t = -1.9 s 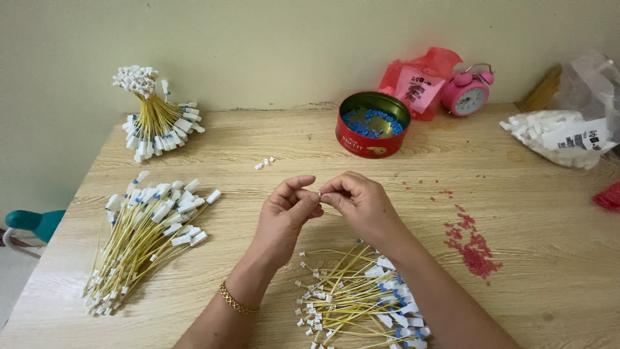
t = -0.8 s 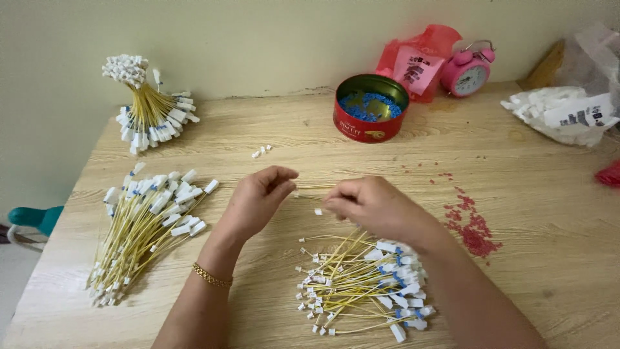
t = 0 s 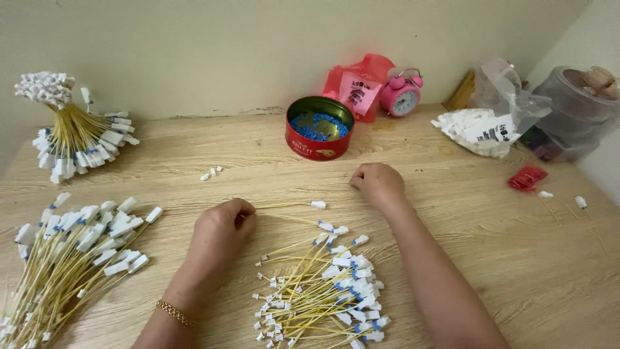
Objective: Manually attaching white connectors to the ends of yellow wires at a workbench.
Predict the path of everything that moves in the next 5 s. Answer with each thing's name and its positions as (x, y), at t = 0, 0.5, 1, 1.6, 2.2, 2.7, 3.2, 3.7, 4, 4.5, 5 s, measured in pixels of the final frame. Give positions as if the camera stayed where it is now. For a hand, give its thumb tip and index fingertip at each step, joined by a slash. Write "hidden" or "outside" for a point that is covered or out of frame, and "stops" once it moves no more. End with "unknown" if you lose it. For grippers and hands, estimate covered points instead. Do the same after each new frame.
yellow wire with white connectors: (286, 205) (286, 203) (271, 207) (270, 203) (273, 203) (277, 205) (276, 204) (278, 203) (280, 206) (284, 208) (285, 218)
left hand: (251, 218)/(249, 213) (254, 201)/(257, 198) (257, 197)/(259, 190) (263, 200)/(261, 186) (267, 202)/(266, 185) (271, 204)/(271, 187) (271, 204)/(270, 185) (269, 203)/(268, 184) (274, 206)/(273, 186) (276, 208)/(275, 186) (273, 212)/(279, 190)
right hand: (351, 182)/(356, 181) (323, 171)/(326, 172) (279, 199)/(275, 193) (272, 203)/(272, 199) (278, 204)/(276, 200) (279, 206)/(280, 200) (281, 206)/(281, 202) (281, 205)/(282, 203) (285, 207)/(283, 206) (292, 208)/(286, 206) (290, 223)/(285, 220)

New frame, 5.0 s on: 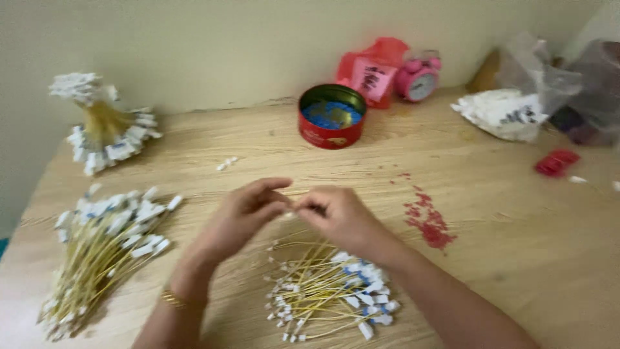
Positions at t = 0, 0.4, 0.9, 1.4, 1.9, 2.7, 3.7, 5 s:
bundle of yellow wires with white connectors: (327, 289) (327, 289) (327, 289) (327, 289) (327, 289) (327, 289) (327, 289) (490, 195)
yellow wire with white connectors: hidden (289, 195) (294, 193) (295, 183) (298, 196) (301, 204) hidden hidden
left hand: (282, 203)/(288, 182) (258, 200)/(252, 186) (262, 197)/(258, 194) (278, 187)/(284, 184) (288, 195)/(293, 185) (296, 203)/(297, 184) (282, 227)/(286, 214) unknown
right hand: (299, 214)/(294, 211) (373, 174)/(374, 170) (368, 170)/(370, 171) (310, 186)/(306, 184) (304, 202)/(302, 195) (303, 207)/(302, 202) (296, 278)/(294, 207) (476, 198)/(476, 166)

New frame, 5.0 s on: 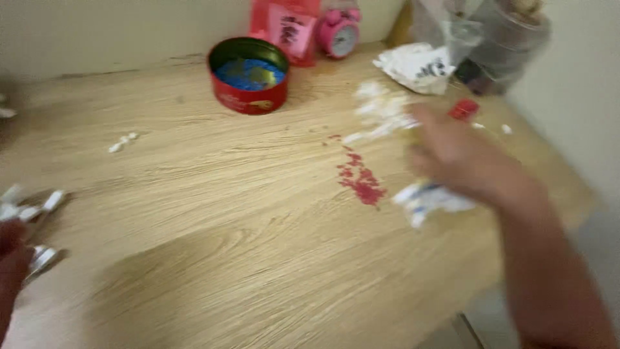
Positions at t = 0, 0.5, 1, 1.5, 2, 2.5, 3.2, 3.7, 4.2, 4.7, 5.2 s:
bundle of yellow wires with white connectors: (418, 155) (429, 160) (440, 166) (453, 172) stops
bundle of yellow wires with white connectors: (24, 233) (24, 233) outside (151, 248) (202, 162) (188, 163) stops
yellow wire with white connectors: hidden hidden hidden hidden hidden (224, 177) (247, 207) (222, 193) stops

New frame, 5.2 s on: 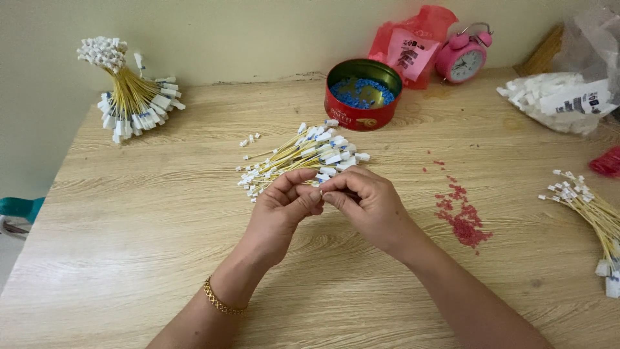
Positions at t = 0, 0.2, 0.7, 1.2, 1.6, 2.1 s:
yellow wire with white connectors: (322, 193) (321, 193) (323, 196) (323, 198) (331, 246) (329, 262)
left hand: (314, 193)/(315, 175) (314, 193)/(314, 176) (317, 193)/(317, 175) (319, 199)/(321, 178) (289, 246)/(292, 237) (258, 189)/(254, 177)
right hand: (327, 196)/(326, 189) (326, 196)/(325, 189) (327, 200)/(323, 193) (329, 200)/(322, 195) (413, 165)/(413, 162) (426, 153)/(433, 152)

